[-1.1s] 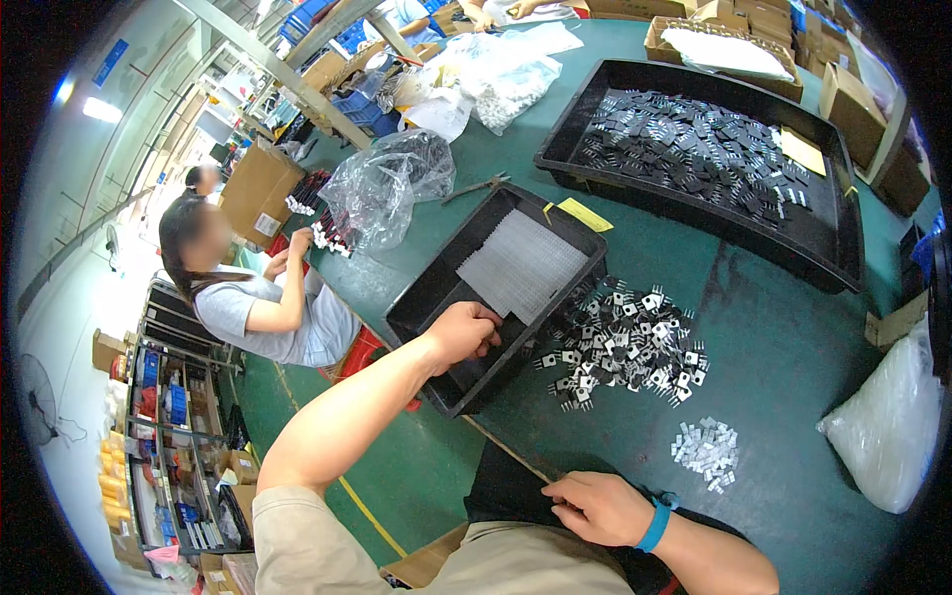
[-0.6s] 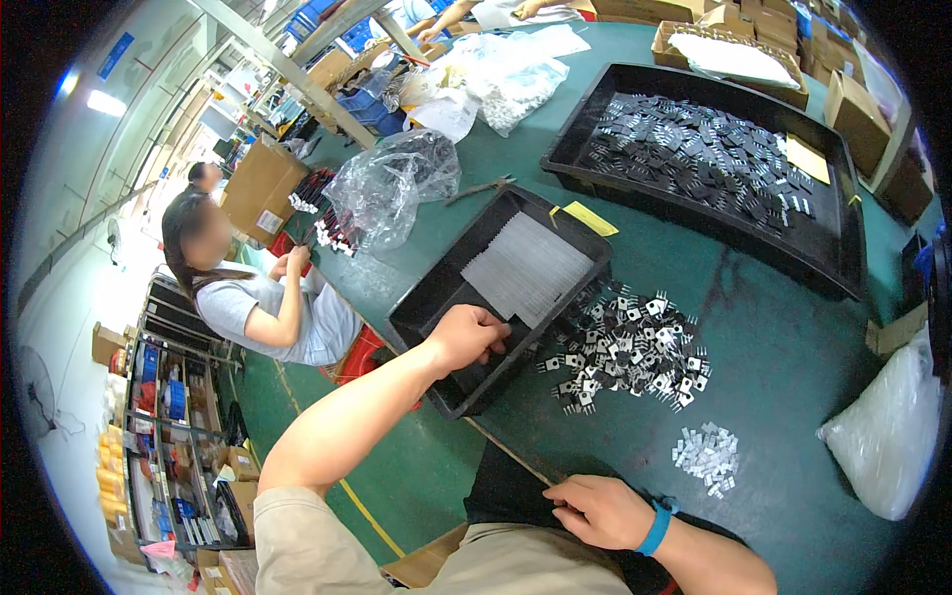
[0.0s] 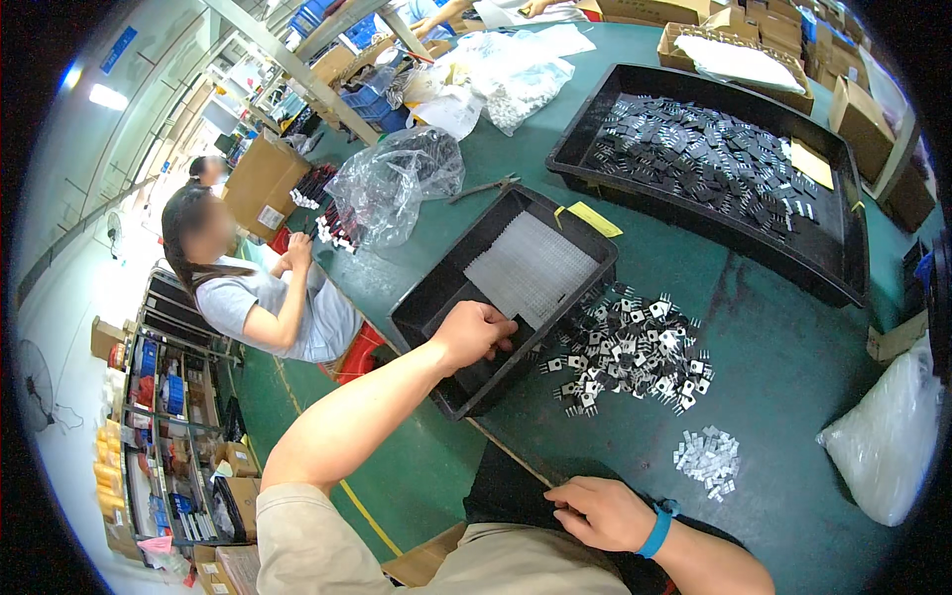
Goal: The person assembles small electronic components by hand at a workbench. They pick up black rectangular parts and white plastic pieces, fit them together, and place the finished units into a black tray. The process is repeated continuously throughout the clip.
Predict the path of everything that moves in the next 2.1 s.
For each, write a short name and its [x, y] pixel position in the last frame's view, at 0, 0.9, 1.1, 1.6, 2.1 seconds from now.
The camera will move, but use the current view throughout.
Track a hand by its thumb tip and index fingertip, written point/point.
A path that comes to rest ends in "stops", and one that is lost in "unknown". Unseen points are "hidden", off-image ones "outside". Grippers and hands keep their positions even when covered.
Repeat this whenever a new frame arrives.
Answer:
small black component with metal pins: hidden hidden [676, 373] [610, 451] [600, 418]
left hand: [514, 327]/[511, 334] [613, 476]/[621, 461] [622, 481]/[632, 468] [608, 458]/[611, 460] [595, 422]/[605, 428]
right hand: [560, 515]/[553, 497] [672, 388]/[686, 363] [674, 385]/[683, 366] [616, 450]/[615, 431] [648, 411]/[653, 403]

